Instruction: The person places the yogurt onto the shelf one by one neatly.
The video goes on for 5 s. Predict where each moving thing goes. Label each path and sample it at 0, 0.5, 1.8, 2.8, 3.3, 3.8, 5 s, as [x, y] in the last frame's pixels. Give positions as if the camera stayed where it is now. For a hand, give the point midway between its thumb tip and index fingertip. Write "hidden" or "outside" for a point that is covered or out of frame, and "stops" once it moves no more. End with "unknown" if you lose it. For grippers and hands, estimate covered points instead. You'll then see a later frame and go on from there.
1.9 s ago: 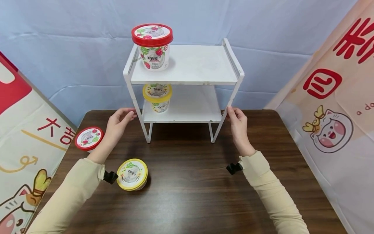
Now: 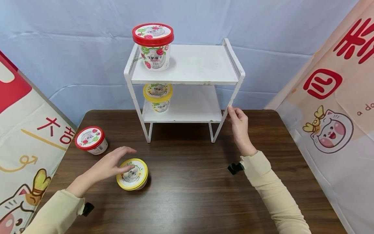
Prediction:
yogurt cup with yellow lid: [133, 175] [133, 175] [133, 175] [136, 170] [141, 167] [147, 165] [159, 156]
left hand: [139, 161] [139, 167] [135, 174] [139, 169] [143, 166] [149, 164] [162, 155]

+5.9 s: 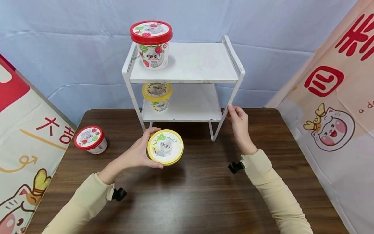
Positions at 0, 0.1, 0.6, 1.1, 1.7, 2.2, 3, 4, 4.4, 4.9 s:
yogurt cup with yellow lid: [165, 148] [167, 147] [170, 142] [174, 135] [178, 129] [183, 125] [187, 117] [195, 110] [198, 106] [199, 101]
left hand: [166, 147] [166, 147] [171, 141] [175, 133] [179, 124] [182, 120] [187, 111] [195, 105] [197, 102] [199, 97]

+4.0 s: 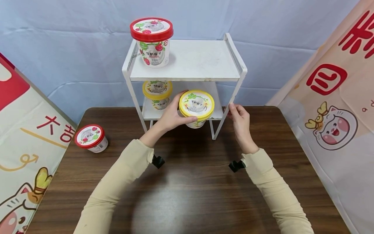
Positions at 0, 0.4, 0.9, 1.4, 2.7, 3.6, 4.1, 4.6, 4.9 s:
yogurt cup with yellow lid: [196, 109] [199, 105] [200, 100] [202, 97] stops
left hand: [196, 103] [198, 100] [200, 96] [202, 93] [203, 88] [203, 88] [204, 97] [204, 111] [202, 119]

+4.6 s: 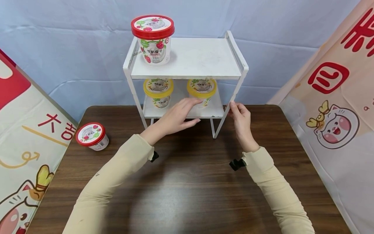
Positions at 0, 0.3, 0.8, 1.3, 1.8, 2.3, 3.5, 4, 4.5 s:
left hand: [205, 110] [203, 117] [199, 131] [191, 141] [184, 147] [177, 152] [165, 154] [158, 153] [152, 151]

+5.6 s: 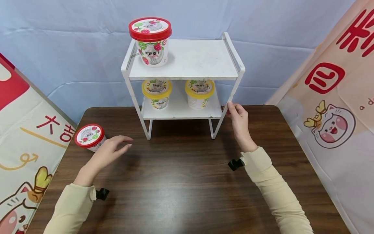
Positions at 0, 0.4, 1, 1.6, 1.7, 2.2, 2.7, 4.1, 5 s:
left hand: [136, 144] [131, 140] [121, 137] [107, 135] [105, 134] [94, 133] [86, 130] [81, 138] [89, 141]

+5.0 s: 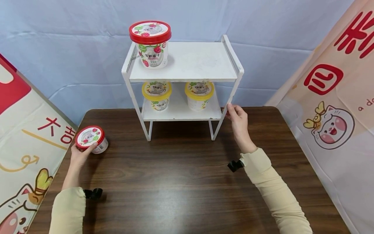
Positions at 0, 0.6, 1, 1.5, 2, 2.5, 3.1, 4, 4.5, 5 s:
yogurt cup with red lid: [92, 140] [92, 139] [92, 140] [91, 138] [93, 136] [98, 134] [103, 132] [109, 132] [111, 133] [115, 134]
left hand: [90, 142] [92, 141] [93, 141] [92, 139] [93, 138] [99, 136] [103, 134] [109, 134] [111, 133] [114, 134]

